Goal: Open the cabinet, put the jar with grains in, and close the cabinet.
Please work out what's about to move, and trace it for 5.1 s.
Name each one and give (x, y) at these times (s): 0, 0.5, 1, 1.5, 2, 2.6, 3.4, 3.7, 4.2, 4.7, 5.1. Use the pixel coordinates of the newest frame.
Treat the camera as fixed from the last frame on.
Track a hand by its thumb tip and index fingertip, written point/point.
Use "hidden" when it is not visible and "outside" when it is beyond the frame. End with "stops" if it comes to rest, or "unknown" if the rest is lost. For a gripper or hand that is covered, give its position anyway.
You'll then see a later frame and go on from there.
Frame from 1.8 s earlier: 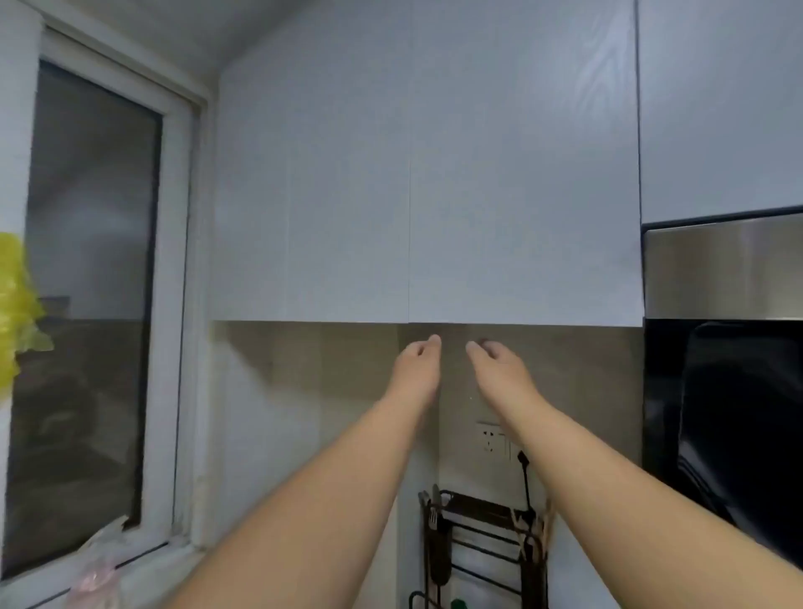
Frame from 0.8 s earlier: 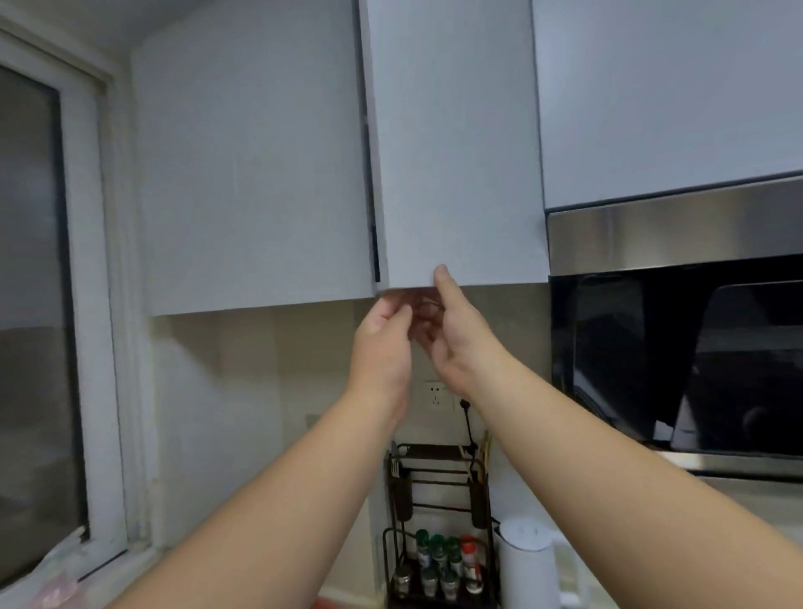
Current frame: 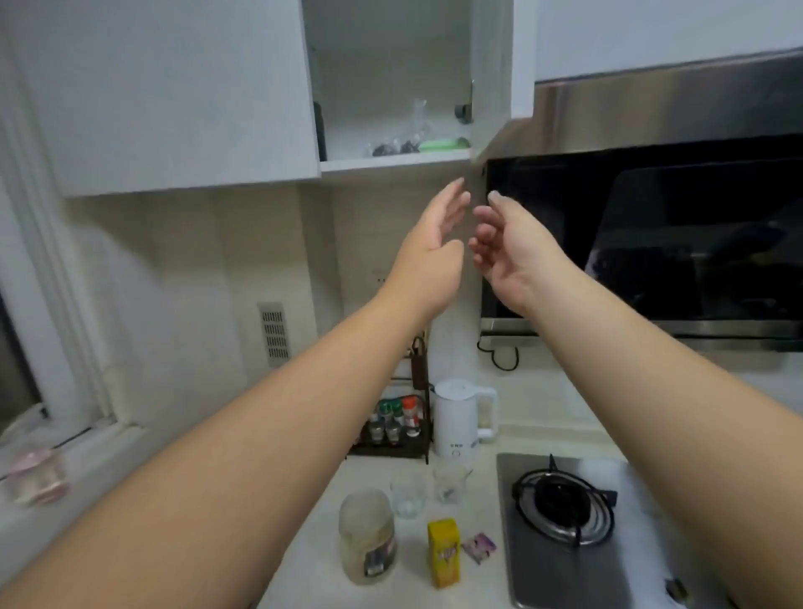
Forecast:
white cabinet door: (499, 57) (499, 57) (499, 57) (499, 57) (499, 57) (499, 57) (499, 57) outside (394, 25) (406, 68) (400, 55)
clear jar of grains: (368, 537) (358, 534) (358, 532) (335, 322) (357, 104) (385, 123) (373, 122) (373, 122) hidden hidden hidden
left hand: (450, 256)/(459, 189) (345, 564)/(354, 511) (352, 565)/(347, 509) (334, 357)/(324, 303) (352, 131)/(324, 55) (374, 136)/(360, 94) (432, 166)/(432, 182) (423, 154)/(430, 171) (338, 174)/(358, 189) (345, 179)/(367, 197) (369, 208)/(385, 232)
right hand: (487, 199)/(471, 214) (368, 558)/(370, 509) (367, 571)/(362, 517) (345, 353)/(351, 304) (363, 125)/(385, 53) (382, 133)/(388, 90) (497, 144)/(458, 161) (444, 134)/(416, 159) (407, 164)/(399, 187) (409, 170)/(406, 195) (420, 207)/(414, 227)

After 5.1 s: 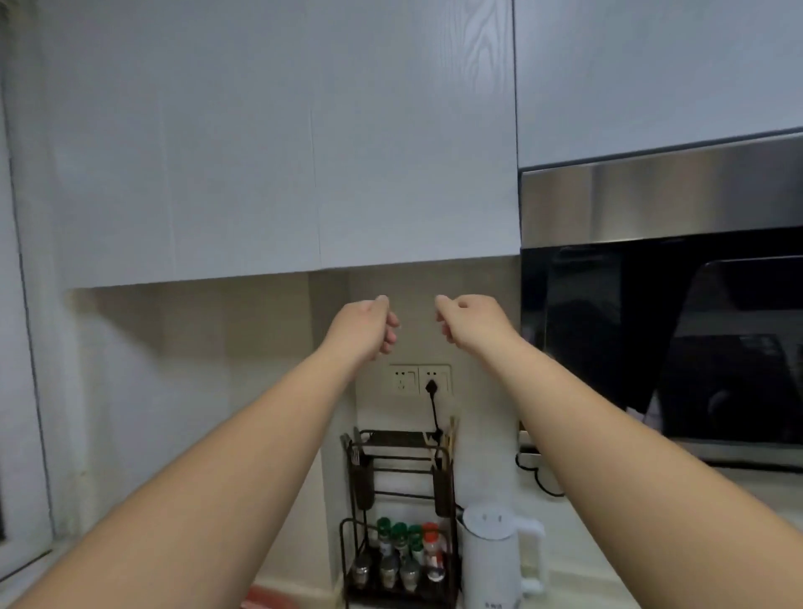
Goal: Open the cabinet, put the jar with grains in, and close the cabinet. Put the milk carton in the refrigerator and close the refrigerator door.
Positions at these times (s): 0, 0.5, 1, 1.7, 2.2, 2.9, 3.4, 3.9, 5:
left hand: (379, 298)/(398, 327) outside outside outside outside outside unknown
right hand: (442, 297)/(436, 320) outside outside unknown

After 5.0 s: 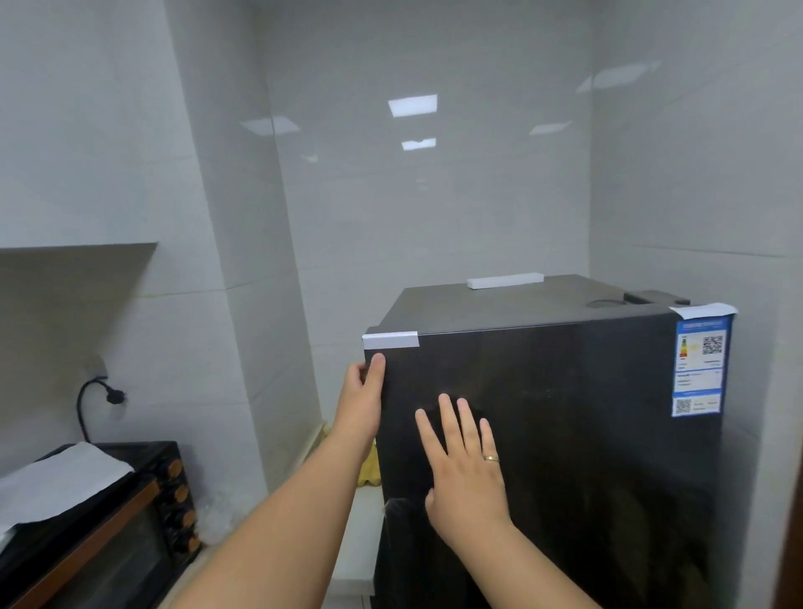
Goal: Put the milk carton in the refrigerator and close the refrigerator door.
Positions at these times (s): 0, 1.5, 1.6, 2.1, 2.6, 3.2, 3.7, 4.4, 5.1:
blue milk carton: outside outside outside outside outside outside outside (527, 534) (551, 420)
dark refrigerator door: (552, 483) outside outside outside outside stops

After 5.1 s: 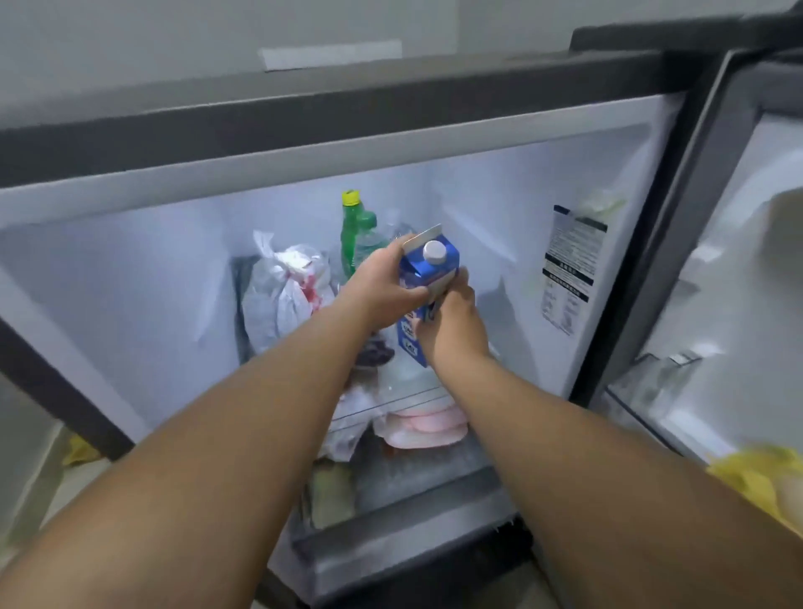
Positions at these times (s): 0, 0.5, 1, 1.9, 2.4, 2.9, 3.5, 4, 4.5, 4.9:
blue milk carton: (427, 295) (424, 275) (421, 275) (422, 292) (422, 292) (422, 292) (422, 292) hidden hidden hidden
dark refrigerator door: (721, 326) (721, 326) (721, 326) (721, 326) (721, 326) outside hidden outside outside (447, 518)
left hand: (432, 292)/(431, 254) (411, 270)/(409, 231) (411, 274)/(406, 262) outside unknown
right hand: (419, 313)/(453, 279) (412, 302)/(448, 271) (419, 299)/(457, 269) outside unknown

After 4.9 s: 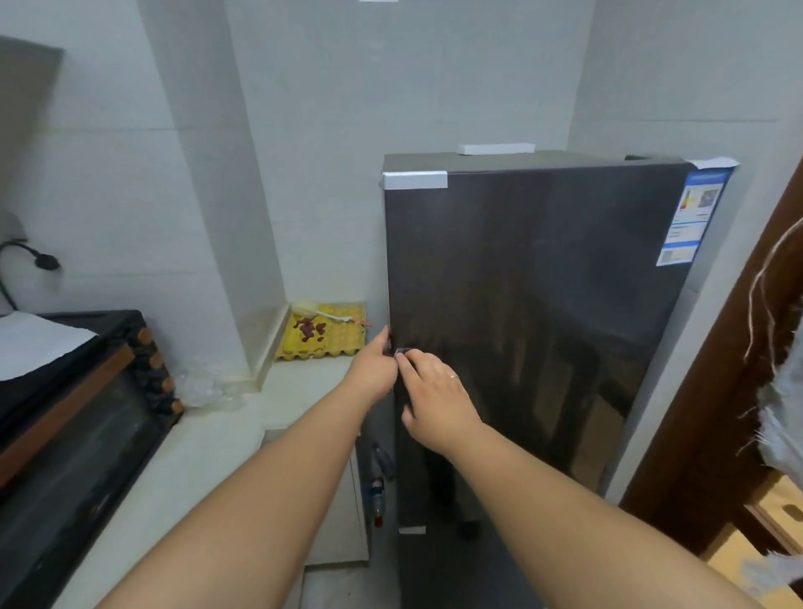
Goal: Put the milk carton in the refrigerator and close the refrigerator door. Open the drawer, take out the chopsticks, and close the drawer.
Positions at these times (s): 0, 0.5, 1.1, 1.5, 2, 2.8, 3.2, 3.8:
dark refrigerator door: (533, 345) (531, 335) (465, 355) (465, 355) hidden hidden hidden hidden
left hand: (397, 360)/(405, 325) (396, 346)/(398, 314) (279, 507)/(283, 472) outside outside outside outside outside
right hand: (409, 405)/(402, 352) (404, 390)/(397, 338) (344, 496)/(329, 451) outside outside outside outside outside

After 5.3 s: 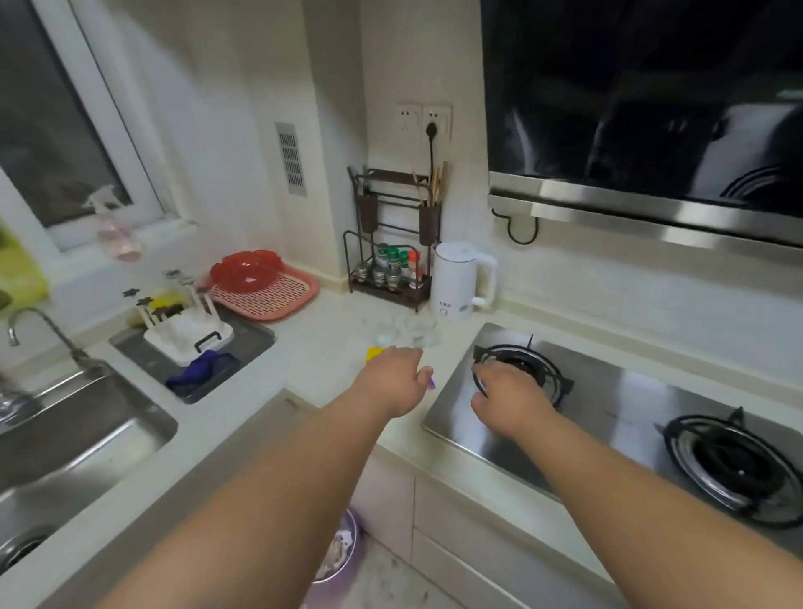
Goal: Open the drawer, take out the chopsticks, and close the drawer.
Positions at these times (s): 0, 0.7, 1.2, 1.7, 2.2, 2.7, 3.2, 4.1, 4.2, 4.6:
small metal spoon: hidden (420, 327) (447, 314) (629, 537) outside outside hidden hidden hidden hidden
left hand: (425, 366)/(414, 363) (385, 320)/(381, 323) (407, 308)/(402, 310) (560, 487)/(547, 485) outside outside outside outside outside outside
right hand: (480, 396)/(478, 378) (428, 325)/(430, 332) (460, 311)/(458, 315) (656, 537)/(651, 540) outside outside outside outside outside outside

